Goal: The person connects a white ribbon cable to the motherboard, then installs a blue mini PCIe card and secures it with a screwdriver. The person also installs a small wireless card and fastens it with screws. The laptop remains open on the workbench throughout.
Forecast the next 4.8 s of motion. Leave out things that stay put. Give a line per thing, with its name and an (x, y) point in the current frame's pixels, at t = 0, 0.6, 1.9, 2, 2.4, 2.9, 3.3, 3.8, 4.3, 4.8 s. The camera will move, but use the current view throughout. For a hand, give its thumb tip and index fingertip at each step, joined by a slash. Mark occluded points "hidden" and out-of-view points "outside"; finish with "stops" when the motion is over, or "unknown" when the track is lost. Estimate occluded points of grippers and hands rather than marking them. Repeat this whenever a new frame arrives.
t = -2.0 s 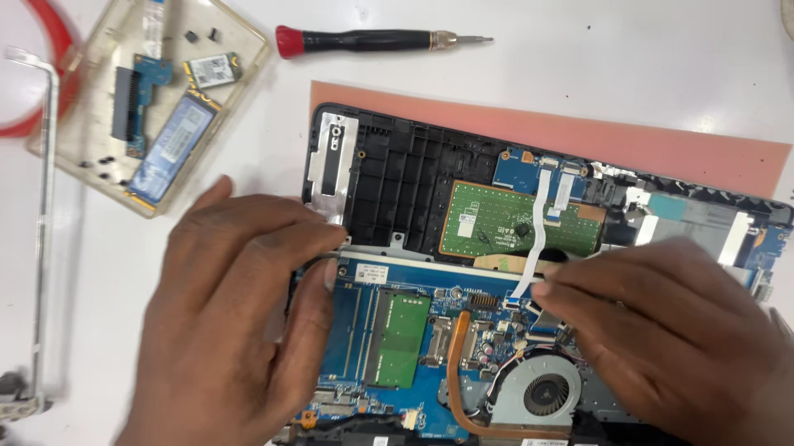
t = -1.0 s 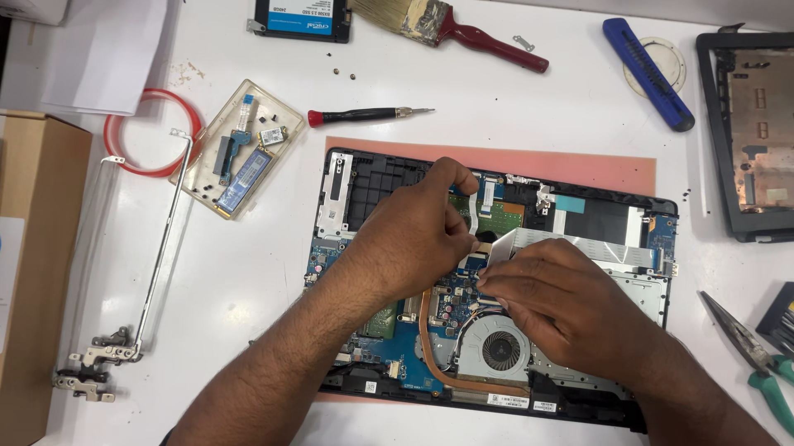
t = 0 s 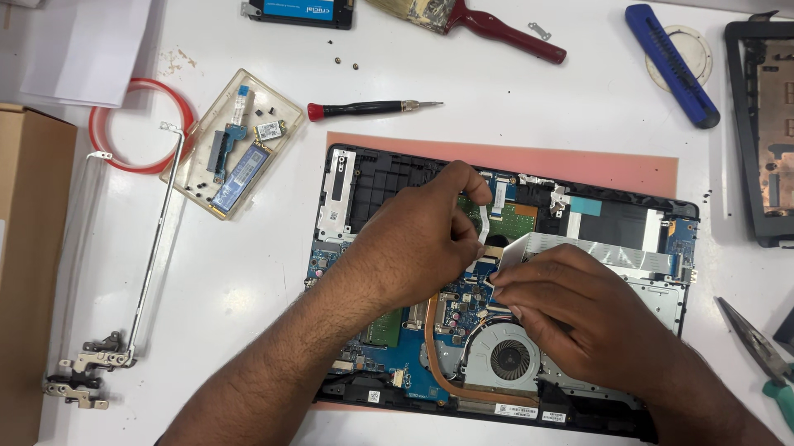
left hand: (473, 246)/(478, 204) (478, 251)/(478, 217) (478, 268)/(481, 240) (477, 269)/(480, 241) (485, 265)/(482, 234) (486, 258)/(486, 221) (495, 257)/(504, 210) (486, 262)/(503, 219) (486, 261)/(495, 232) (482, 265)/(489, 228)
right hand: (520, 316)/(502, 297) (523, 325)/(502, 306) (517, 345)/(499, 310) (509, 344)/(496, 308) (507, 335)/(497, 296) (516, 317)/(497, 290) (523, 320)/(501, 289) (516, 323)/(497, 294) (513, 314)/(495, 289) (513, 311)/(493, 291)

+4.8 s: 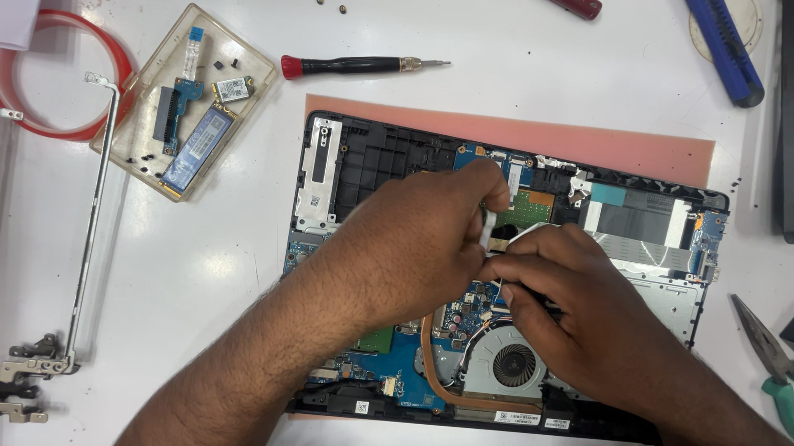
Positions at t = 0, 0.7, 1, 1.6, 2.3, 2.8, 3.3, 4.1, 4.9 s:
open laptop base with motherboard: (496, 275) (496, 275) (496, 275) (496, 275) (496, 275) (497, 264) (500, 275) (504, 284) (518, 235)
narrow white ribbon cable: (489, 222) (497, 168) (499, 160) (497, 151) (493, 190) stops
small blue connector board with short ribbon: (176, 109) (176, 109) (176, 109) (176, 109) (176, 109) (176, 109) (176, 109) (176, 109) (178, 89)
left hand: (482, 253)/(491, 210) (477, 280)/(500, 213) (463, 277)/(491, 202) (480, 247)/(465, 213) (448, 264)/(440, 202) (518, 276)/(497, 200) (531, 276)/(499, 198) (347, 349)/(262, 278) (214, 92)/(179, 75)
right hand: (510, 299)/(489, 277) (508, 286)/(491, 266) (528, 272)/(512, 252) (603, 274)/(595, 250) (693, 322)/(703, 297) (682, 327)/(692, 309) (662, 300)/(668, 287) (596, 337)/(667, 276) (622, 311)/(699, 261)

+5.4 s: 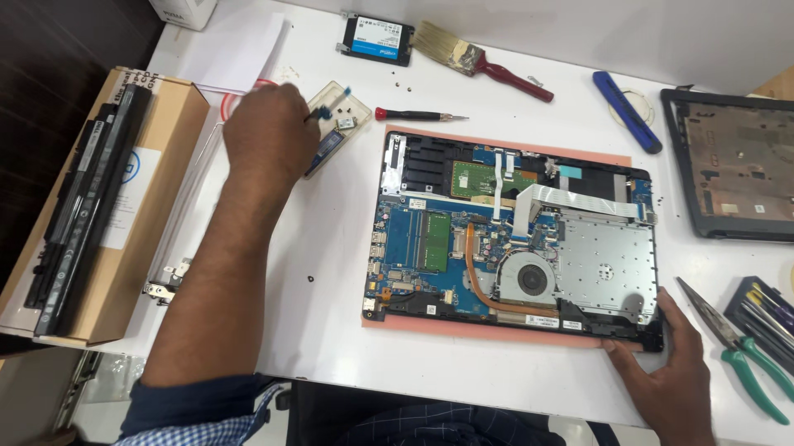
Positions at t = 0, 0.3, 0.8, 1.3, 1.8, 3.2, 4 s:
small blue connector board with short ribbon: (318, 115) (405, 138) (466, 312) (513, 336) (571, 359) (528, 346) (524, 350)
left hand: (316, 117)/(303, 114) (388, 166)/(380, 163) (440, 309)/(450, 293) (497, 346)/(491, 331) (569, 376)/(560, 362) (504, 354)/(506, 327) (502, 356)/(508, 321)
right hand: (608, 347)/(666, 296) (608, 345)/(665, 296) (590, 326)/(644, 279) (596, 339)/(646, 295) (591, 373)/(587, 351) (553, 352)/(548, 368) (546, 353)/(539, 361)

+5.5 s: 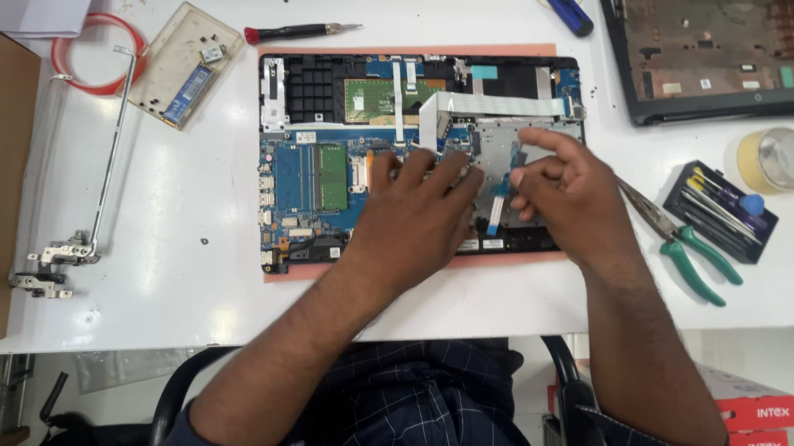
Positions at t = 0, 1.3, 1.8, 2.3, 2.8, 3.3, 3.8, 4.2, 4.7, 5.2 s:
wide white folded ribbon cable: (480, 103) (480, 103) (480, 103) (480, 103) (480, 103) (480, 103) (482, 112) (487, 148) (491, 152) (496, 155)
small blue connector board with short ribbon: (514, 171) (534, 186) (535, 183) (545, 178) (573, 163) (602, 151) (619, 133) (611, 136) (611, 152) (530, 80)
left hand: (465, 217)/(474, 175) (426, 206)/(423, 180) (425, 208)/(422, 183) (426, 209)/(422, 183) (434, 221)/(431, 197) (424, 169)/(417, 105) (410, 154)/(447, 111) (444, 203)/(478, 177) (463, 235)/(479, 192) (470, 238)/(483, 200)
right hand: (516, 176)/(519, 139) (555, 189)/(552, 178) (558, 188)/(553, 179) (561, 192)/(568, 189) (597, 175)/(595, 170) (620, 162)/(624, 146) (634, 148)/(639, 139) (620, 155)/(629, 144) (631, 165)/(624, 149) (539, 85)/(546, 30)

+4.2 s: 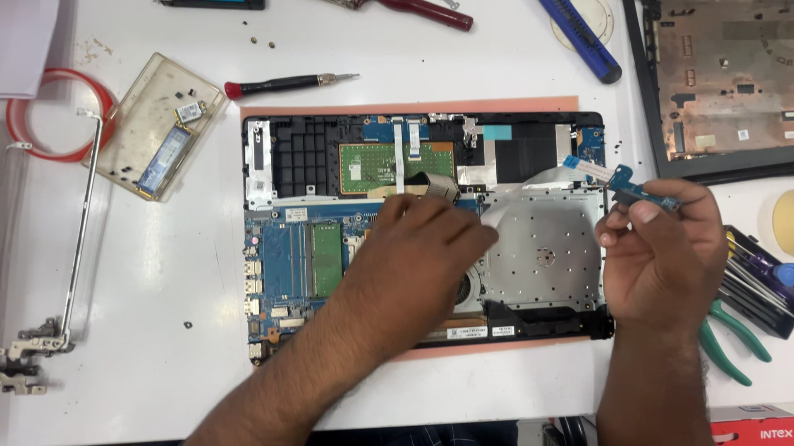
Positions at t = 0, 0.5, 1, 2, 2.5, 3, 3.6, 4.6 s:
wide white folded ribbon cable: (499, 213) (504, 217) (509, 220) (509, 224) (509, 233) stops
small blue connector board with short ribbon: (635, 190) (634, 205) (549, 136) (530, 140) (531, 140) (510, 159) (502, 172) (498, 176)
left hand: (451, 265)/(488, 240) (471, 303)/(489, 259) (479, 308)/(494, 267) (491, 310)/(496, 277) (507, 331)/(494, 307) (508, 337)/(497, 310) (509, 337)/(500, 312) (515, 331)/(502, 305)
right hand: (644, 213)/(654, 201) (655, 222)/(649, 204) (559, 142)/(569, 82) (549, 139)/(553, 93) (551, 139)/(554, 94) (524, 163)/(523, 117) (514, 177)/(506, 133) (511, 165)/(504, 142)

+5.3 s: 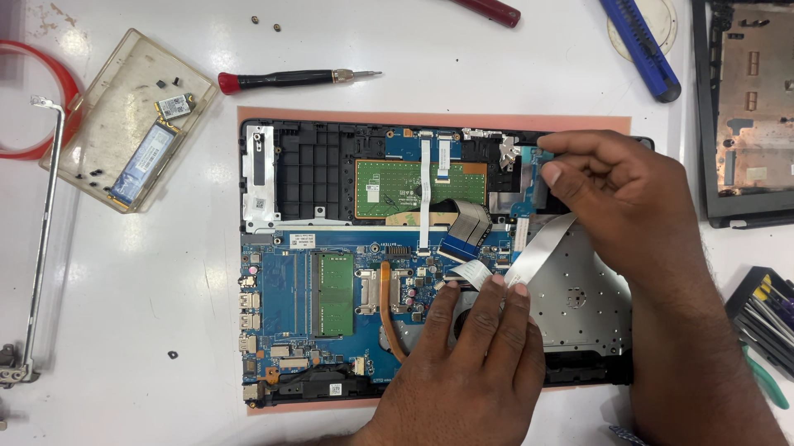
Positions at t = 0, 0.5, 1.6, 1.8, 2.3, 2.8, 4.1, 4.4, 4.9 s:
wide white folded ribbon cable: (533, 255) (530, 256) (529, 256) (530, 257) (529, 257) (528, 257) (529, 258) (530, 251) (520, 201)
small blue connector board with short ribbon: (531, 183) (516, 195) (517, 197) (517, 195) (517, 195) (513, 194) (514, 191) (516, 184) (511, 178)
left hand: (534, 366)/(521, 329) (534, 360)/(522, 323) (534, 356)/(521, 320) (533, 357)/(523, 319) (532, 357)/(519, 318) (535, 356)/(523, 320) (531, 353)/(519, 320) (501, 325)/(520, 273) (434, 240)/(458, 183)
right hand: (552, 171)/(545, 148) (530, 182)/(524, 157) (525, 189)/(525, 163) (526, 183)/(526, 157) (524, 180)/(522, 156) (518, 179)/(519, 158) (514, 209)/(513, 156) (513, 206)/(515, 152) (525, 270)/(517, 239)

